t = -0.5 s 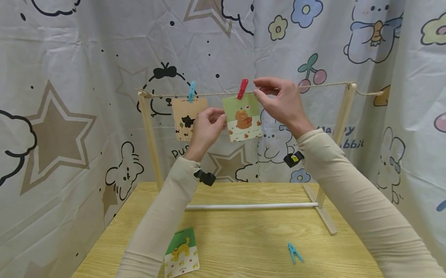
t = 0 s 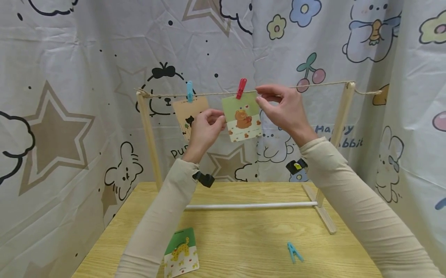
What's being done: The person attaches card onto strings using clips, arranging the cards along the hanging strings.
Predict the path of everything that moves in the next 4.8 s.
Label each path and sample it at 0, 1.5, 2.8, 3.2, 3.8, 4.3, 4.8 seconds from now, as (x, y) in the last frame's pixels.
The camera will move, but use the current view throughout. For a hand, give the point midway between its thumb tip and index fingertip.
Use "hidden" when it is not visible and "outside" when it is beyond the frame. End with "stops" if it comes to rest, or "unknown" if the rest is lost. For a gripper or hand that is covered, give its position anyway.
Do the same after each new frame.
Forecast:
left hand: (224, 117) (220, 127) (215, 152) (217, 160) (220, 170) (221, 173) (217, 175)
right hand: (256, 95) (267, 128) (271, 155) (274, 162) (276, 176) (279, 186) (282, 197)

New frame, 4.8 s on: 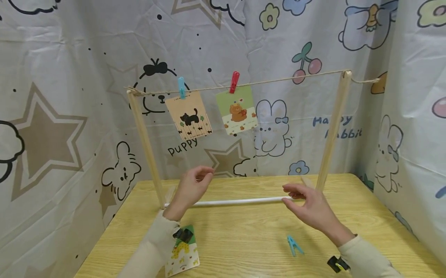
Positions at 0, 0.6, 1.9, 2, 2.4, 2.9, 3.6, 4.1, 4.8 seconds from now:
left hand: (214, 172) (208, 180) (186, 210) (186, 212) (183, 217) (182, 221) (182, 229) (183, 232) (183, 233)
right hand: (280, 192) (283, 203) (285, 226) (285, 228) (287, 232) (289, 238) (288, 243) stops

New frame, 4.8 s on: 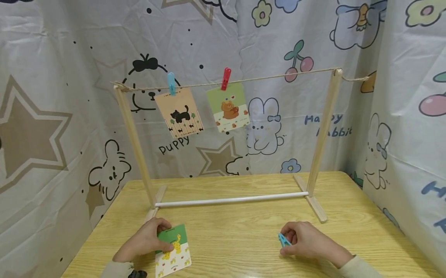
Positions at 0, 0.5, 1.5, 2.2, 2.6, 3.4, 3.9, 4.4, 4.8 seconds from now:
green card with yellow spotted cat: (172, 251) (173, 251) (174, 251) (174, 249) (176, 247) (177, 242) (177, 239) (178, 237) (178, 233)
blue clothespin: (285, 241) (286, 242) (285, 242) (284, 242) (283, 240) (281, 234) stops
left hand: (174, 233) (175, 234) (175, 234) (175, 231) (175, 227) (175, 221) (174, 216) (173, 213) (173, 212)
right hand: (279, 241) (280, 242) (282, 244) (282, 243) (281, 241) (281, 237) (280, 236) (279, 234) (279, 232)

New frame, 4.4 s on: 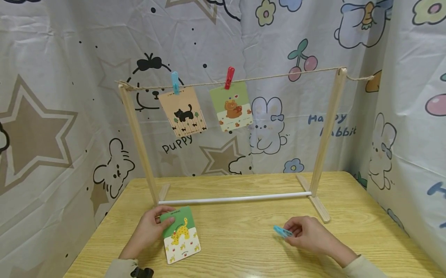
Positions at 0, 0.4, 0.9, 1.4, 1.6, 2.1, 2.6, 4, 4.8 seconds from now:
green card with yellow spotted cat: (180, 235) (181, 232) (181, 229) (182, 228) (182, 227) (183, 224) (184, 222) (188, 219) (193, 218)
blue clothespin: (282, 232) (282, 230) (282, 230) (283, 229) (283, 227) (283, 225) (283, 223) stops
left hand: (176, 212) (176, 211) (175, 209) (175, 208) (176, 208) (176, 207) (177, 207) (180, 205) (186, 205)
right hand: (282, 234) (281, 232) (281, 231) (282, 230) (281, 228) (281, 226) (281, 223) (283, 219) (282, 219)

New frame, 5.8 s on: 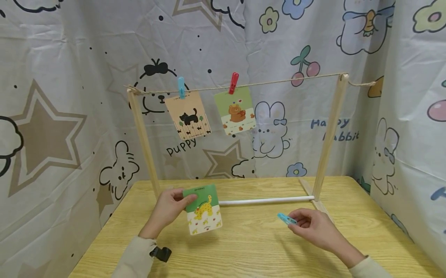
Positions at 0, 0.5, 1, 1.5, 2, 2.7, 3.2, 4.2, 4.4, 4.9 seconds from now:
green card with yellow spotted cat: (203, 209) (207, 204) (207, 202) (210, 200) (214, 197) (221, 193) (226, 190) (233, 186) (234, 185) (239, 183)
blue clothespin: (287, 219) (288, 215) (288, 210) (287, 204) (289, 198) (291, 188) (295, 180) (300, 167) (301, 164) (303, 157)
left hand: (195, 199) (200, 194) (202, 190) (204, 187) (209, 184) (216, 181) (219, 179) (228, 174) (229, 173) (233, 171)
right hand: (285, 219) (286, 216) (286, 210) (285, 206) (287, 199) (289, 190) (293, 183) (299, 170) (299, 168) (301, 160)

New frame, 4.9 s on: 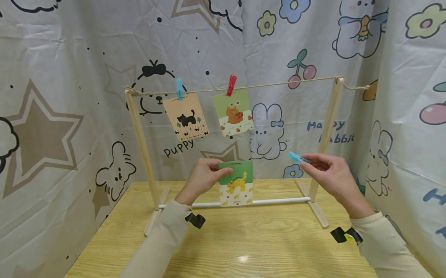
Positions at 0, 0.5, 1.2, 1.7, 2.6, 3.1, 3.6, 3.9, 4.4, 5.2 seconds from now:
green card with yellow spotted cat: (236, 184) (242, 181) (252, 176) (255, 173) (266, 162) (271, 156) (276, 145) (278, 140) (277, 134) (279, 125)
blue clothespin: (299, 158) (301, 152) (302, 143) (304, 136) (304, 119) (301, 112) (300, 98) (297, 92) (294, 86) (292, 75)
left hand: (231, 172) (237, 168) (245, 165) (249, 163) (252, 151) (262, 146) (265, 134) (269, 128) (269, 122) (270, 113)
right hand: (297, 162) (300, 155) (301, 146) (306, 139) (306, 123) (304, 115) (305, 99) (303, 91) (299, 83) (294, 70)

